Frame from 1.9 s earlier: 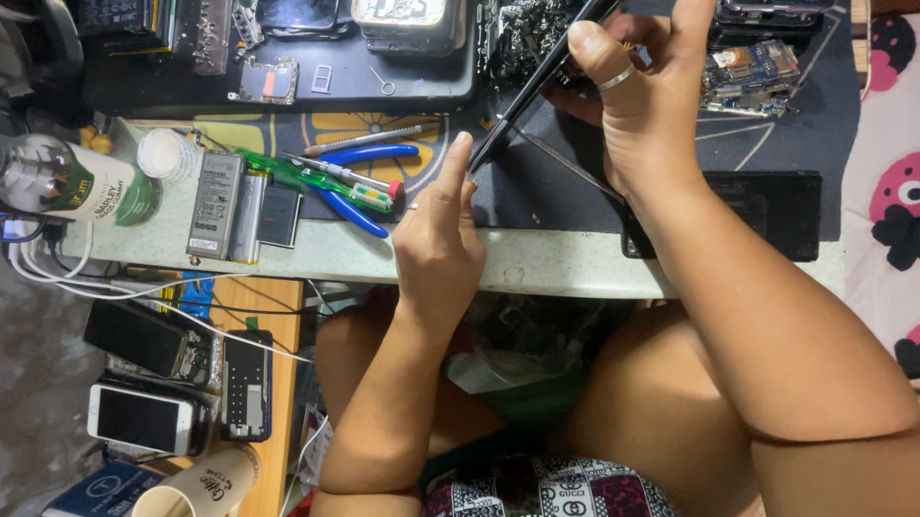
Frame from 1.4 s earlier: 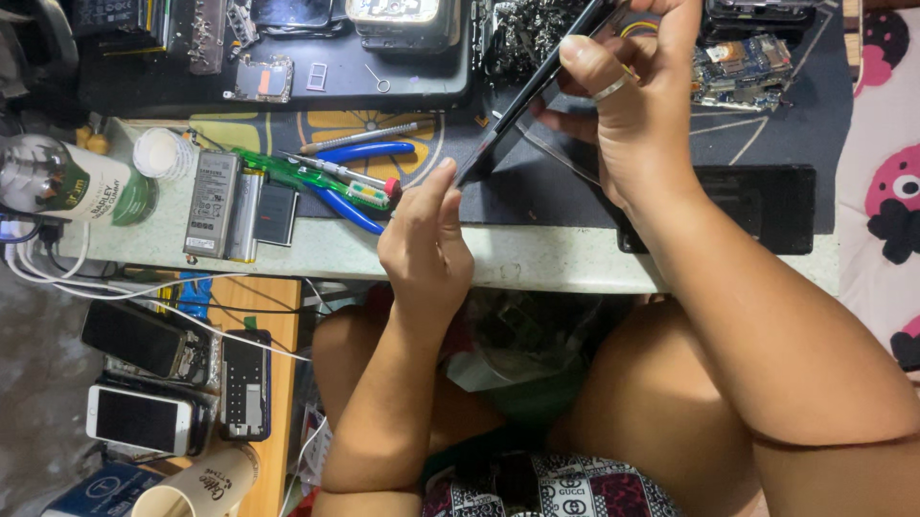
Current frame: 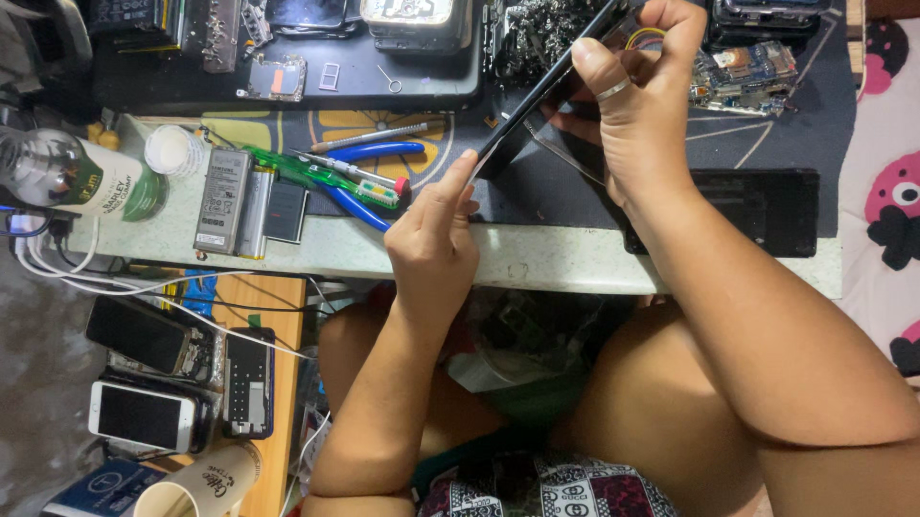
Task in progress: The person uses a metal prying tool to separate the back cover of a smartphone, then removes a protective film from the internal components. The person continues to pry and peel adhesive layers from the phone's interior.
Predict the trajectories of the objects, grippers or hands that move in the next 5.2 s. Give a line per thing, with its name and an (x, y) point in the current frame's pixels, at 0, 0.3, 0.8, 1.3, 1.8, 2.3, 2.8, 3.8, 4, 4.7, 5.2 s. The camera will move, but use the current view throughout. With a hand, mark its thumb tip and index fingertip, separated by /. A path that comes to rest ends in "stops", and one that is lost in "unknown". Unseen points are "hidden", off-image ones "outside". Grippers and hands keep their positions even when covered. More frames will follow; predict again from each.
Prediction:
thin prying card: (479, 162) (477, 162) (462, 177) (468, 176) (467, 174) (464, 180) (462, 182) (464, 192) stops
left hand: (455, 193)/(466, 151) (465, 186)/(462, 156) (463, 184)/(460, 182) (466, 186)/(463, 182) (468, 184)/(464, 182) (465, 186)/(464, 185) (466, 183)/(463, 184) (465, 193)/(462, 188) (465, 197)/(465, 187) (463, 204)/(470, 175) (465, 205)/(471, 173)
right hand: (579, 52)/(636, 23) (581, 53)/(638, 24) (586, 52)/(638, 31) (582, 48)/(639, 29) (579, 58)/(635, 32) (576, 60)/(635, 28) (573, 57)/(633, 22) (575, 63)/(648, 14) (571, 68)/(651, 18) (559, 86)/(656, 32) (601, 47)/outside

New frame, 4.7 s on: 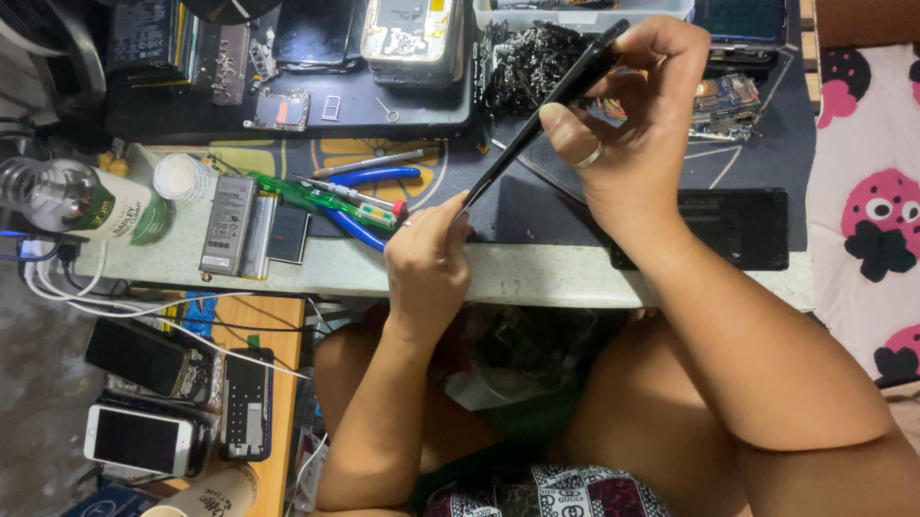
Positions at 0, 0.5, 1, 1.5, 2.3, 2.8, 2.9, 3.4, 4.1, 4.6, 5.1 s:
black smartphone: (546, 112) (551, 106) (562, 112) (564, 120) (563, 116) (559, 122) (556, 122) (556, 123) (556, 128) (567, 121) (568, 119)
thin prying card: (463, 210) (463, 211) (468, 216) (473, 220) (479, 219) (476, 235) (470, 237) (481, 232) (475, 233) (483, 225) (484, 231)
left hand: (459, 219)/(465, 192) (460, 221)/(465, 190) (467, 224)/(471, 192) (471, 228)/(477, 208) (471, 228)/(482, 200) (473, 239)/(472, 223) (472, 237)/(473, 221) (463, 260)/(476, 218) (458, 248)/(473, 217) (496, 223)/(483, 225) (481, 246)/(485, 223)
right hand: (544, 111)/(627, 63) (581, 77)/(629, 35) (601, 85)/(631, 55) (576, 109)/(649, 52) (555, 129)/(629, 74) (551, 139)/(625, 75) (547, 139)/(624, 77) (546, 153)/(621, 88) (535, 162)/(615, 100) (543, 161)/(627, 95) (535, 173)/(609, 104)

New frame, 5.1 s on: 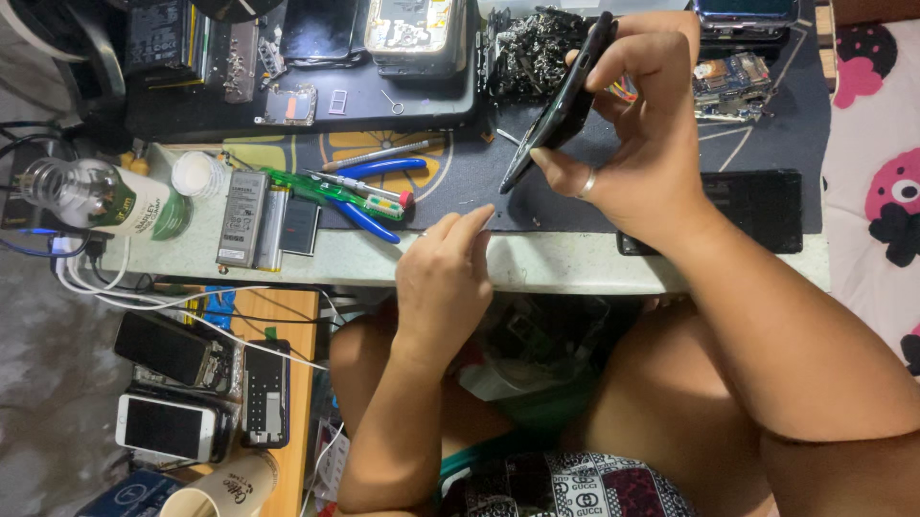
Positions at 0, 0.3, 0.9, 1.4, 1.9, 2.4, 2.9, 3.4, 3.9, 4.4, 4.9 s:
black smartphone: (563, 103) (527, 119) (507, 174) (498, 178) (497, 184) (493, 191) (476, 189) (501, 129) (508, 149) stops
thin prying card: (486, 221) (428, 199) (461, 131) (475, 115) (464, 139) (459, 120) (450, 134) (444, 145) (467, 189) (478, 186) (476, 187)
left hand: (484, 236)/(486, 213) (429, 203)/(433, 183) (437, 142)/(456, 120) (456, 158)/(470, 120) (437, 146)/(448, 121) (462, 156)/(473, 129) (433, 160)/(458, 137) (440, 160)/(460, 120) (476, 189)/(462, 151) (483, 196)/(470, 156) (481, 196)/(466, 165)
right hand: (533, 160)/(603, 86) (516, 183)/(560, 115) (507, 229)/(518, 181) (507, 242)/(507, 195) (509, 250)/(510, 202) (510, 254)/(505, 211) (512, 237)/(491, 196) (545, 112)/(550, 87) (486, 199)/(487, 121) (488, 197)/(507, 114) (490, 199)/(506, 120)

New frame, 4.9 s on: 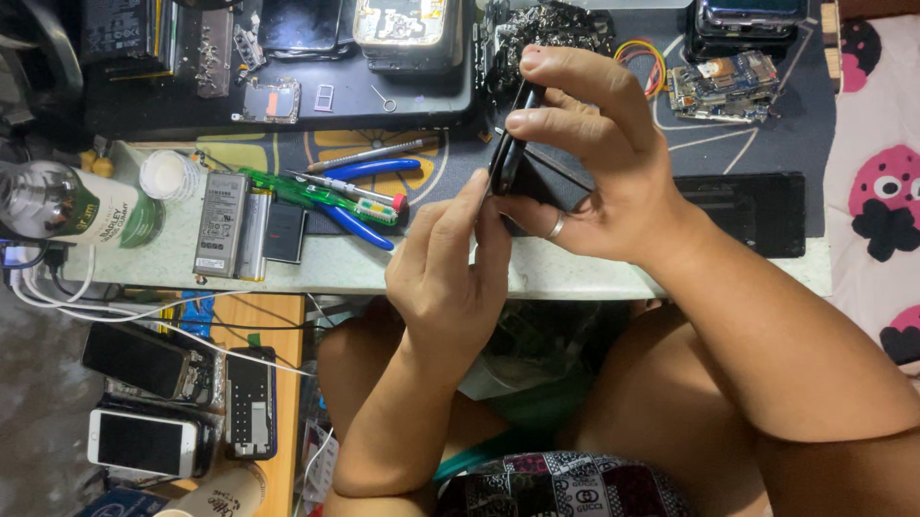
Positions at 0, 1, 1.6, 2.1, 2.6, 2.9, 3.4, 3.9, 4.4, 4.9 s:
black smartphone: (520, 146) (541, 126) (545, 126) (543, 126) (542, 125) (543, 124) (540, 128) (542, 124) (539, 123) (539, 116)
thin prying card: (484, 192) (502, 212) (507, 207) (500, 218) (502, 218) (504, 217) (501, 216) (501, 214) stops
left hand: (488, 201)/(476, 170) (502, 218)/(491, 201) (506, 216)/(500, 189) (499, 222)/(494, 203) (504, 219)/(498, 198) (504, 227)/(496, 209) (502, 220)/(495, 207) (499, 225)/(496, 219) (502, 215)/(496, 220) (502, 215)/(496, 220)
right hand: (498, 203)/(520, 121) (507, 198)/(522, 136) (510, 196)/(526, 132) (503, 207)/(529, 138) (502, 191)/(520, 133) (505, 187)/(522, 131) (504, 196)/(526, 138) (501, 187)/(524, 127) (507, 190)/(519, 130) (498, 186)/(514, 128)

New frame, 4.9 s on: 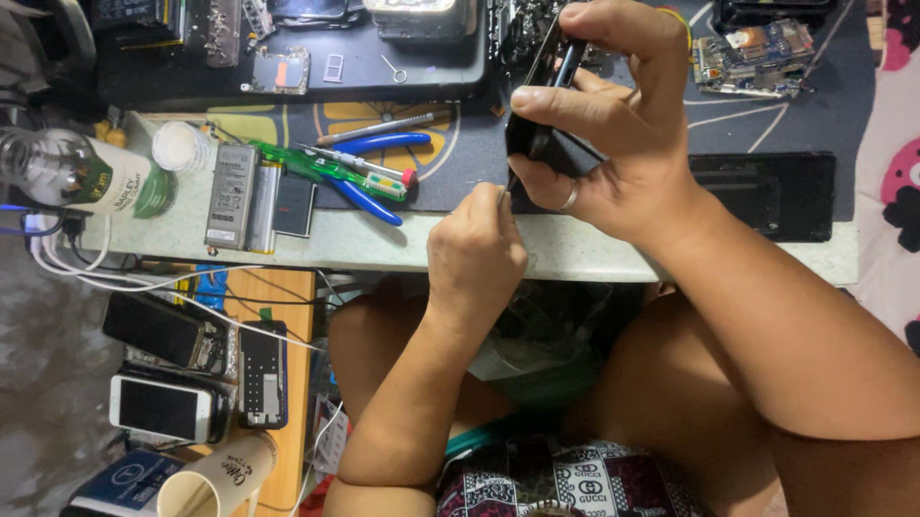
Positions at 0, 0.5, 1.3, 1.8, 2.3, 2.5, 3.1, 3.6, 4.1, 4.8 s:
black smartphone: (546, 89) (544, 90) (569, 99) (586, 111) (600, 107) (602, 110) (582, 117) (569, 128) (566, 121) (565, 102)
thin prying card: (507, 188) (508, 185) (515, 182) (524, 191) (531, 190) (532, 192) (524, 193) (513, 188) (508, 184) (516, 181)
left hand: (508, 196)/(502, 201) (507, 194)/(497, 206) (507, 193)/(502, 190) (514, 203)/(503, 190) (517, 206)/(505, 189) (515, 210)/(505, 187) (516, 212)/(503, 190) (510, 196)/(500, 175) (501, 194)/(495, 169) (500, 205)/(499, 196)
right hand: (503, 163)/(520, 102) (507, 160)/(521, 101) (552, 150)/(579, 88) (601, 165)/(646, 99) (632, 168)/(681, 90) (636, 170)/(682, 89) (597, 173)/(622, 93) (564, 181)/(577, 107) (544, 170)/(559, 98) (535, 162)/(541, 87)

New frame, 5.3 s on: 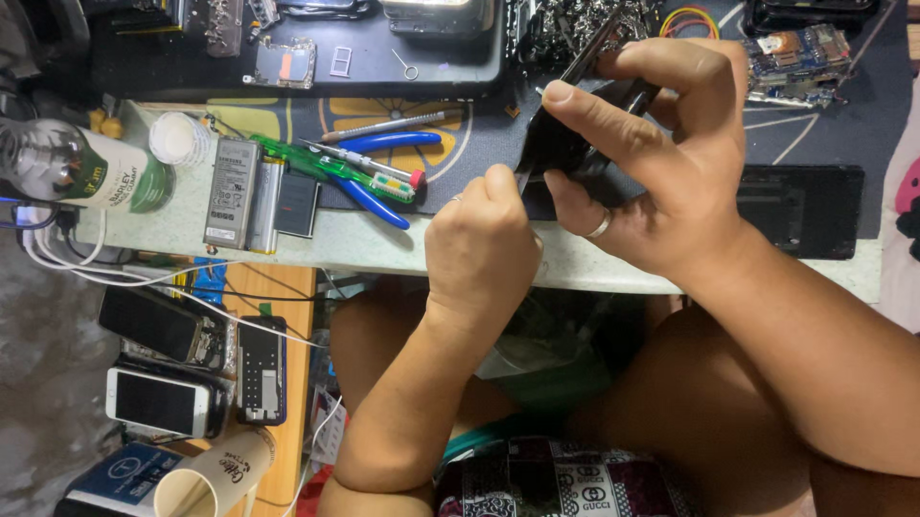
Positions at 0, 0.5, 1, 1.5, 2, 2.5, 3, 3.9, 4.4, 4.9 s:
left hand: (506, 212)/(505, 201) (509, 198)/(507, 195) (497, 229)/(500, 209) (506, 196)/(506, 168) (487, 207)/(491, 174) (499, 206)/(502, 205) (508, 201)/(507, 205) (498, 210)/(503, 214) (504, 203)/(501, 181) (505, 203)/(497, 196)
right hand: (548, 180)/(556, 99) (545, 176)/(560, 100) (569, 180)/(588, 99) (584, 185)/(608, 106) (583, 182)/(607, 102) (569, 181)/(583, 98) (557, 178)/(575, 97) (591, 179)/(599, 104) (593, 178)/(608, 98) (588, 173)/(602, 91)

